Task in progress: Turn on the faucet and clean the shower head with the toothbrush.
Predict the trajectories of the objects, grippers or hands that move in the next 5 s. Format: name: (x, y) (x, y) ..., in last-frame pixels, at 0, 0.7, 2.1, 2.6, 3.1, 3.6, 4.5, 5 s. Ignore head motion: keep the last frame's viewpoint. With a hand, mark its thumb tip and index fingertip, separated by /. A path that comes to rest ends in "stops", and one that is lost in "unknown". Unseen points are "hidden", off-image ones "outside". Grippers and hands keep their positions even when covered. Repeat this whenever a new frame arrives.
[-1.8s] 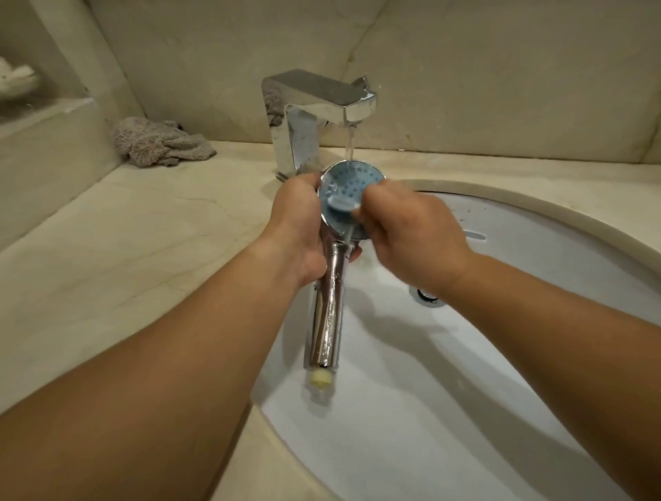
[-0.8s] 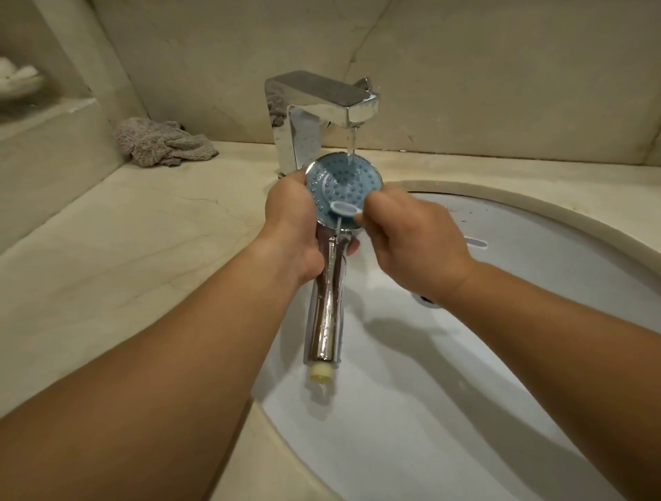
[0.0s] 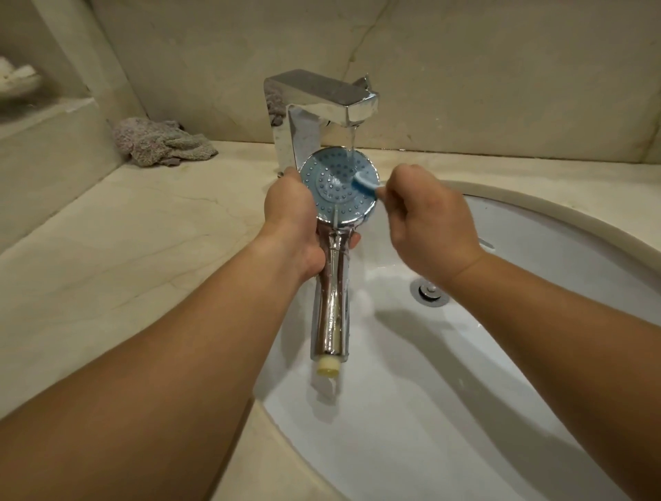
white and blue toothbrush: (369, 185) (376, 180) (351, 177) (359, 186) (363, 208) (358, 212) (356, 186) (365, 170)
left hand: (301, 178)/(342, 182) (316, 178)/(349, 184) (332, 167)/(368, 186) (328, 171)/(362, 185) (330, 169)/(359, 185) (327, 172)/(354, 186) (326, 175)/(355, 184) (330, 173)/(358, 191)
right hand: (384, 193)/(393, 205) (388, 191)/(397, 204) (361, 187)/(373, 195) (369, 195)/(378, 201) (366, 202)/(362, 198) (360, 209)/(357, 202) (361, 191)/(368, 192) (368, 172)/(378, 182)

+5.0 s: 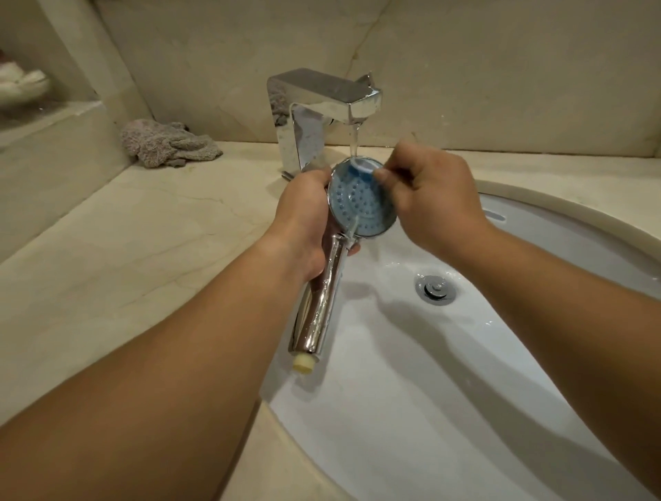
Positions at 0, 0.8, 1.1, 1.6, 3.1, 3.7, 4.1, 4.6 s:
white and blue toothbrush: (369, 168) (352, 184) (359, 168) (375, 170) (388, 161) (355, 176) (361, 166) (361, 189)
left hand: (334, 172)/(362, 189) (330, 169)/(366, 188) (325, 169)/(359, 184) (318, 174)/(351, 183) (318, 172)/(352, 186) (331, 161)/(361, 181) (334, 164)/(362, 183) (322, 160)/(358, 179)
right hand: (372, 170)/(382, 180) (363, 178)/(376, 192) (371, 168)/(382, 186) (384, 174)/(395, 186) (400, 164)/(411, 179) (366, 173)/(380, 186) (371, 165)/(383, 178) (370, 191)/(383, 199)

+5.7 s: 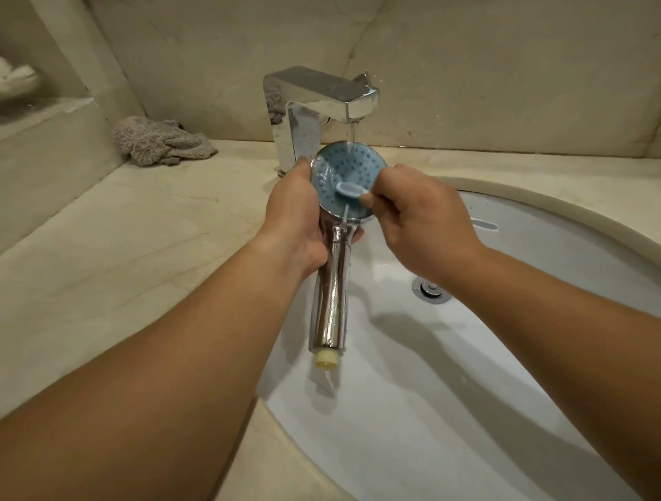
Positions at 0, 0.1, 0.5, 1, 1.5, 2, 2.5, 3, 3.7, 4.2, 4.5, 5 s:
white and blue toothbrush: (354, 191) (373, 171) (363, 198) (386, 160) (365, 157) (367, 166) (365, 177) (365, 192) (384, 152) (350, 189) (345, 199) (360, 201)
left hand: (309, 160)/(351, 174) (308, 159)/(347, 174) (300, 161)/(339, 174) (319, 161)/(348, 172) (324, 157)/(352, 177) (314, 154)/(347, 172) (307, 156)/(345, 172) (300, 164)/(338, 174) (320, 158)/(353, 177) (332, 166)/(366, 179) (319, 160)/(357, 174) (304, 167)/(340, 173)
right hand: (369, 191)/(383, 202) (383, 175)/(396, 190) (375, 198)/(388, 212) (399, 163)/(408, 178) (372, 157)/(384, 174) (378, 172)/(389, 186) (378, 182)/(387, 195) (378, 191)/(388, 204) (396, 149)/(405, 165) (367, 194)/(377, 202) (362, 201)/(373, 206) (373, 199)/(384, 209)

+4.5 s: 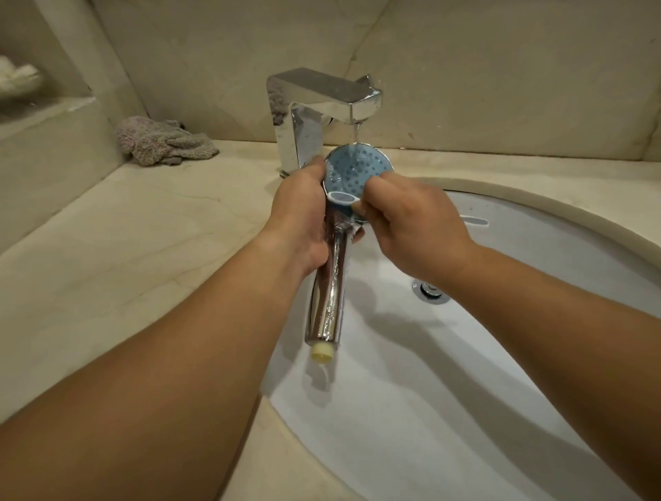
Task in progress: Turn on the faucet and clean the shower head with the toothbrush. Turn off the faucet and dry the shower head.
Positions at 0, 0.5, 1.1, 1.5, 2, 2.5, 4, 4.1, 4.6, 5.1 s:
chrome shower head with blue face: (341, 223) (339, 222) (345, 225) (340, 221) (342, 221) (342, 221) (342, 224) (342, 225) (345, 225) (388, 219)
white and blue toothbrush: (348, 199) (362, 202) (387, 159) (344, 192) (374, 206) (395, 165) (397, 77) (395, 77) (412, 109) (498, 163)
left hand: (322, 161)/(359, 175) (307, 167)/(343, 174) (316, 165)/(353, 176) (320, 163)/(357, 174) (318, 165)/(349, 172) (319, 167)/(347, 172) (322, 166)/(349, 173) (321, 164)/(349, 173) (318, 141)/(348, 169) (420, 153)/(413, 148)
right hand: (365, 202)/(375, 207) (376, 200)/(386, 209) (401, 161)/(411, 175) (363, 196)/(371, 198) (390, 207)/(398, 214) (409, 168)/(419, 183) (390, 90)/(371, 94) (391, 90)/(371, 89) (395, 118)/(389, 141) (422, 198)/(433, 172)

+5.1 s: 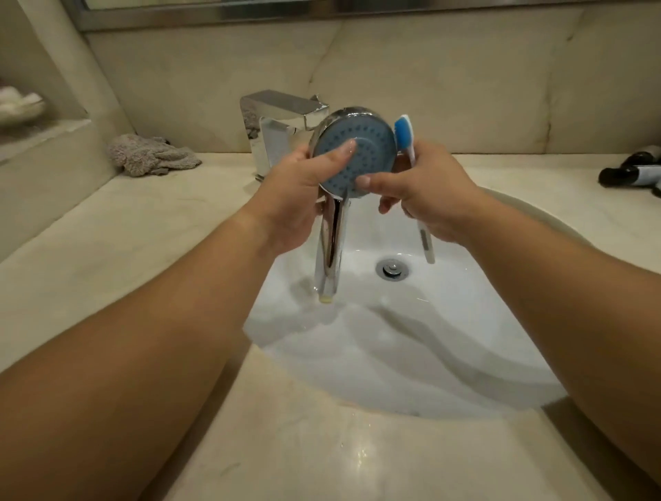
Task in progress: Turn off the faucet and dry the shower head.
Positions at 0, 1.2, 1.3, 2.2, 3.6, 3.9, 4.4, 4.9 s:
chrome shower head with blue face: (338, 200) (362, 207) (363, 211) (389, 167) (384, 163) (398, 163) (410, 111) (411, 155)
white and blue toothbrush: (411, 153) (463, 181) (474, 182) (531, 97) (523, 131) (506, 165) (535, 123) (505, 181)
left hand: (353, 147)/(353, 146) (364, 231)/(358, 225) (366, 235)/(362, 229) (385, 199)/(388, 187) (368, 191)/(376, 176) (364, 168)/(379, 157) (384, 115)/(394, 97) (380, 154)/(391, 145)
right hand: (359, 181)/(369, 163) (415, 204)/(426, 121) (403, 205)/(430, 122) (422, 145)/(457, 108) (442, 160)/(467, 119) (442, 222)/(465, 157) (462, 193)/(487, 95) (444, 245)/(464, 162)

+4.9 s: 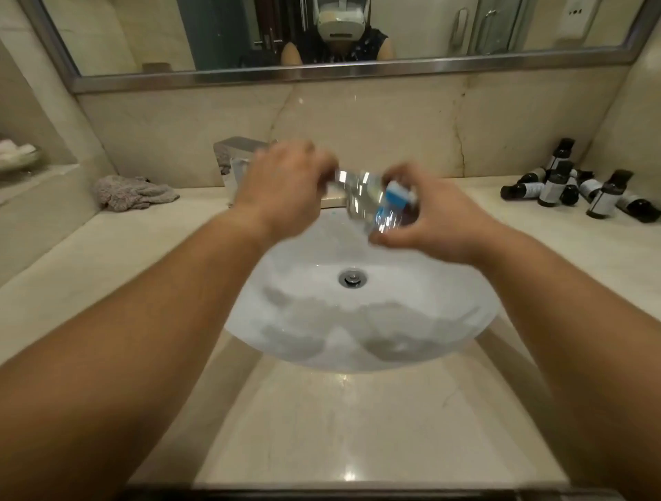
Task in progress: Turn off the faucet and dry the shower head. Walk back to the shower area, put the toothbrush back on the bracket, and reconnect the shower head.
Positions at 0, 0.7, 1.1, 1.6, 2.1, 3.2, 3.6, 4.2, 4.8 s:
chrome shower head with blue face: (344, 183) (335, 155) (335, 181) (339, 203) (377, 176) outside hidden hidden hidden
white and blue toothbrush: (405, 197) (425, 118) (406, 143) (406, 175) (526, 221) outside hidden hidden hidden
left hand: (324, 183)/(332, 176) (330, 187)/(337, 173) (333, 214)/(333, 205) (330, 227)/(332, 219) (372, 200)/(375, 191) outside unknown
right hand: (368, 244)/(380, 186) (363, 166)/(387, 98) (349, 185)/(377, 137) (350, 211)/(387, 157) (540, 249)/(523, 217) outside unknown

